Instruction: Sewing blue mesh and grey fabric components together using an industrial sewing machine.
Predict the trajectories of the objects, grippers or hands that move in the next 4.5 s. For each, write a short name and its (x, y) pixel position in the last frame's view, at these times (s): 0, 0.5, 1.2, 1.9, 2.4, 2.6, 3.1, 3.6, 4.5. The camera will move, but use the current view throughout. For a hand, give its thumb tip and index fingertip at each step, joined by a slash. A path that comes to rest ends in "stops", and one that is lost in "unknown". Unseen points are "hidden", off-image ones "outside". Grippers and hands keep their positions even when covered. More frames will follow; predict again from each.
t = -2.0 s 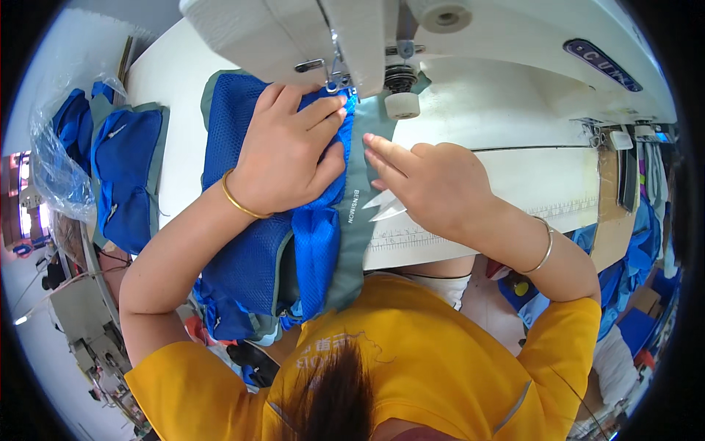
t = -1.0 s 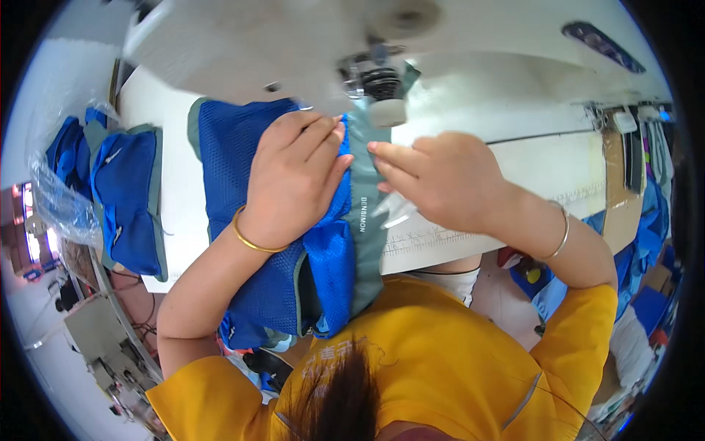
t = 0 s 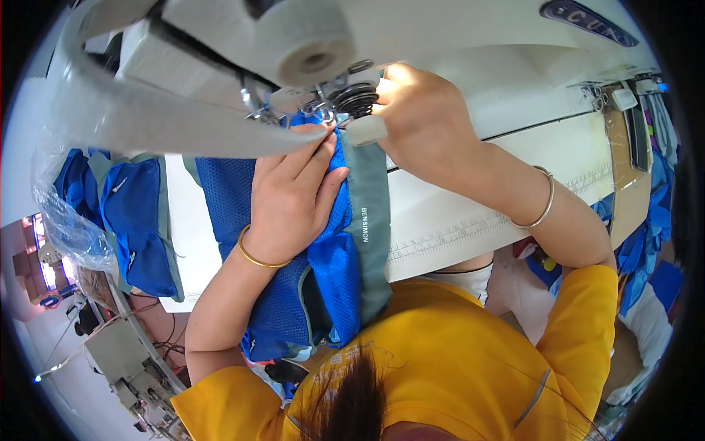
blue mesh and grey fabric pocket panel: (308, 243) (307, 262) (320, 264) (321, 254) (319, 243) (321, 238) (314, 216) (308, 210) (286, 274)
metal thread snips: hidden hidden (355, 114) (364, 110) (365, 121) (366, 120) (366, 120) (365, 114) (371, 203)
left hand: (338, 174)/(331, 140) (349, 175)/(339, 145) (354, 160)/(339, 133) (353, 167)/(340, 136) (349, 154)/(339, 132) (350, 153)/(337, 133) (338, 134)/(325, 121) (329, 132)/(317, 115) (276, 211)/(270, 210)
right hand: (382, 127)/(379, 125) (392, 118)/(392, 122) (378, 111)/(376, 112) (397, 108)/(384, 107) (383, 123)/(371, 115) (397, 119)/(387, 115) (397, 121)/(389, 116) (377, 121)/(364, 105) (344, 213)/(346, 170)

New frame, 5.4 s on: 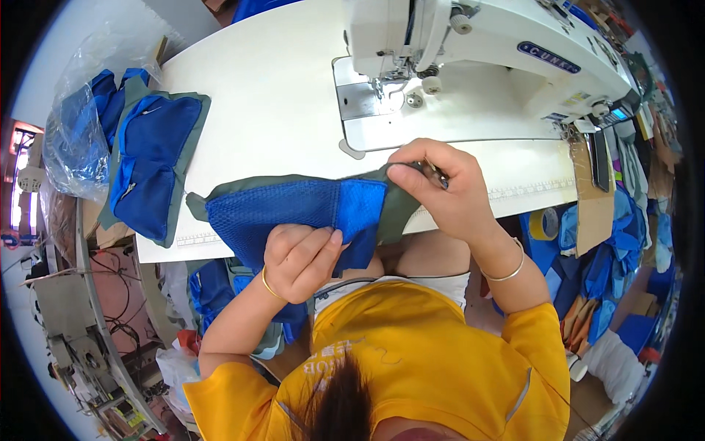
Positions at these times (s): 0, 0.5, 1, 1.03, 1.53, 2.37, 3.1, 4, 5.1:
blue mesh and grey fabric pocket panel: (314, 212) (330, 212) (350, 197) (342, 196) (349, 318) (364, 310) (429, 289) (296, 234) (293, 218)
metal thread snips: (432, 173) (469, 180) (476, 150) (466, 166) (492, 267) (504, 250) (515, 186) (418, 207) (445, 197)
left hand: (336, 238)/(339, 233) (362, 252)/(354, 249) (279, 202)/(270, 174) (272, 207)/(259, 176) (276, 377)/(257, 374) (305, 370)/(289, 378) (373, 372)/(412, 369) (173, 227)/(194, 201) (247, 283)/(198, 223)
right hand: (386, 178)/(390, 169) (424, 175)/(416, 180) (453, 136)/(439, 140) (440, 166)/(431, 158) (442, 267)/(455, 276) (450, 261)/(472, 262) (479, 181)/(490, 196) (397, 220)/(376, 220) (404, 202)/(396, 195)

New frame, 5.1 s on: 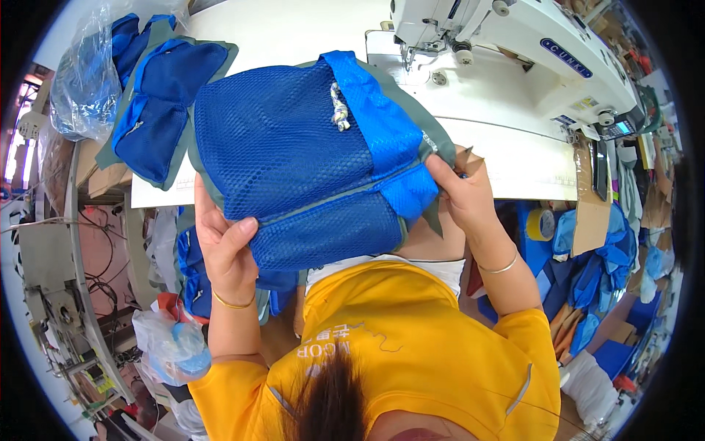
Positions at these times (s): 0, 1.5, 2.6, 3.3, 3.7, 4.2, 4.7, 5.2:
blue mesh and grey fabric pocket panel: (314, 160) (326, 148) (337, 147) (345, 151) (372, 165) (375, 162) (377, 161) (395, 177)
metal thread snips: (463, 163) (386, 173) (396, 192) (398, 210) (414, 248) (412, 238) (413, 240) (413, 198)
left hand: (254, 221)/(209, 159) (295, 80)/(300, 34) (326, 221)/(327, 185) (335, 226)/(327, 192) (358, 231)/(369, 214) (357, 233)/(362, 209) (379, 245)/(371, 205) (393, 248)/(393, 218)
right hand: (425, 161)/(415, 158) (375, 175)/(373, 138) (384, 178)/(395, 163) (392, 193)/(404, 181) (419, 223)/(420, 202) (408, 227)/(399, 199) (411, 234)/(406, 205) (414, 190)/(412, 176)

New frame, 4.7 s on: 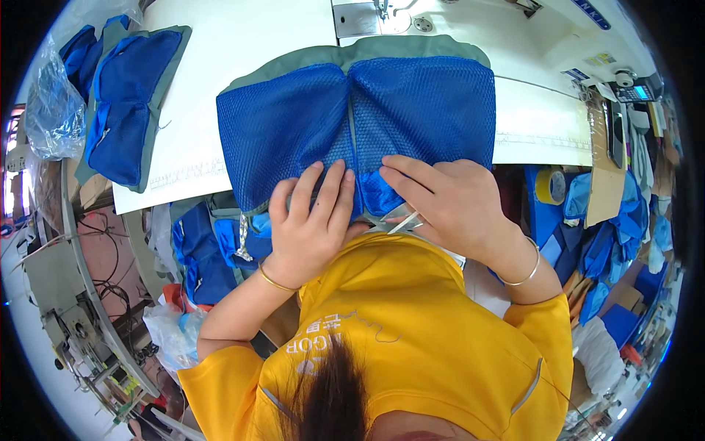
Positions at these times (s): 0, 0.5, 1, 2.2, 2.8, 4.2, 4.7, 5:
blue mesh and grey fabric pocket panel: (355, 127) (378, 143) (375, 138) (302, 156) (288, 159) (302, 154) stops
metal thread snips: (404, 218) (400, 168) (396, 117) (349, 181) (348, 171) (338, 176) (351, 178) (353, 176)
left hand: (367, 222)/(352, 179) (384, 224)/(380, 191) (369, 205)/(382, 191) (287, 186)/(283, 160) (297, 215)/(286, 175) (302, 220)/(296, 165) (303, 223)/(287, 166) (301, 223)/(285, 167)
right hand: (401, 210)/(393, 177) (401, 159)/(398, 142) (404, 123)/(399, 108) (340, 201)/(344, 161) (349, 186)/(348, 151) (353, 179)/(353, 157) (364, 187)/(359, 158) (366, 188)/(362, 160)

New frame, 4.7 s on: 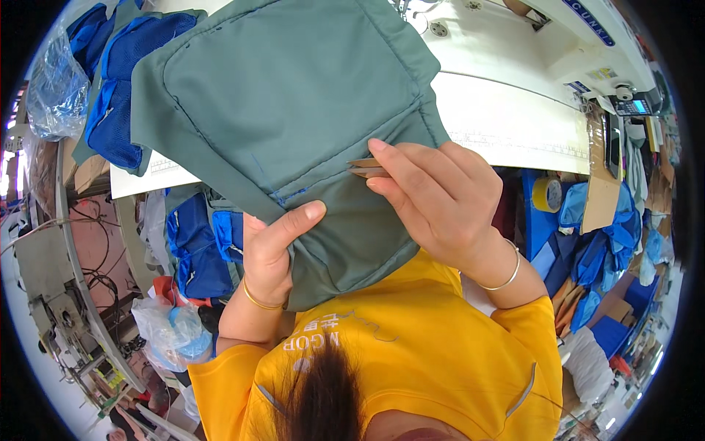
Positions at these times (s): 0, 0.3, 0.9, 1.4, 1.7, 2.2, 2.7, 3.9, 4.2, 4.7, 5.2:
blue mesh and grey fabric pocket panel: (314, 141) (313, 142) (323, 144) (319, 143) (322, 143) (325, 143) (330, 143) (354, 121) (368, 126) (385, 120) (389, 117)
metal thread snips: (369, 168) (371, 166) (366, 167) (377, 166) (378, 169) (370, 162) (417, 214) (373, 193) (406, 164) (435, 165) (435, 171)
left hand: (315, 212)/(300, 155) (314, 212)/(300, 155) (322, 214)/(318, 161) (317, 215)/(313, 158) (313, 213)/(311, 158) (317, 216)/(323, 162) (326, 214)/(326, 166) (343, 203)/(351, 161) (334, 175)/(349, 141) (336, 160)/(374, 147) (358, 151)/(379, 144)
right hand: (379, 178)/(380, 147) (381, 179)/(382, 149) (378, 172)/(383, 150) (385, 180)/(390, 149) (387, 182)/(388, 152) (378, 172)/(384, 144) (379, 183)/(390, 148) (394, 174)/(373, 153) (419, 150)/(391, 129) (440, 147)/(408, 131) (441, 149)/(410, 135)

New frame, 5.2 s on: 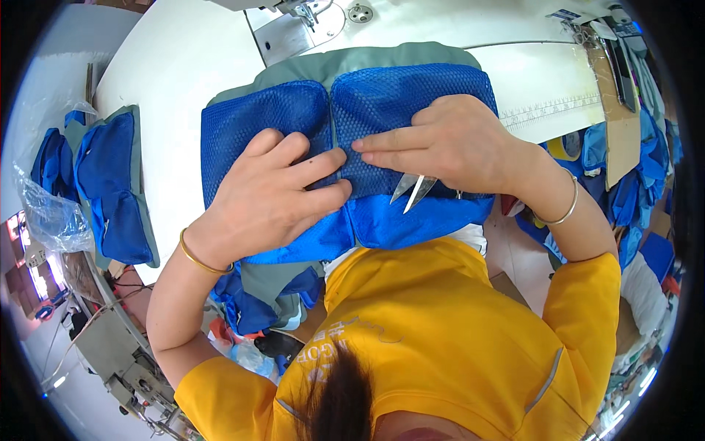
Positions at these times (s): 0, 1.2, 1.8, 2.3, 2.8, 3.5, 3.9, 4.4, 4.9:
blue mesh and grey fabric pocket panel: (342, 149) (338, 154) (343, 154) (335, 149) (150, 224) (300, 228) (290, 235) (289, 223) (294, 221)
metal thread snips: (414, 189) (411, 200) (407, 192) (386, 176) (602, 243) (362, 249) (358, 250) (350, 244) (350, 248)
left hand: (321, 201)/(338, 186) (330, 200)/(322, 181) (342, 239)/(337, 209) (340, 233)/(333, 199) (173, 247)/(192, 207) (307, 271)/(296, 234) (308, 289)/(283, 237) (309, 286)/(282, 232) (308, 290)/(296, 233)
right hand: (415, 158)/(372, 158) (408, 170)/(378, 162) (407, 164)/(379, 155) (388, 178)/(377, 149) (544, 155)/(568, 106) (353, 261)/(341, 232) (372, 257)/(347, 237) (366, 252)/(348, 230) (362, 256)/(343, 235)

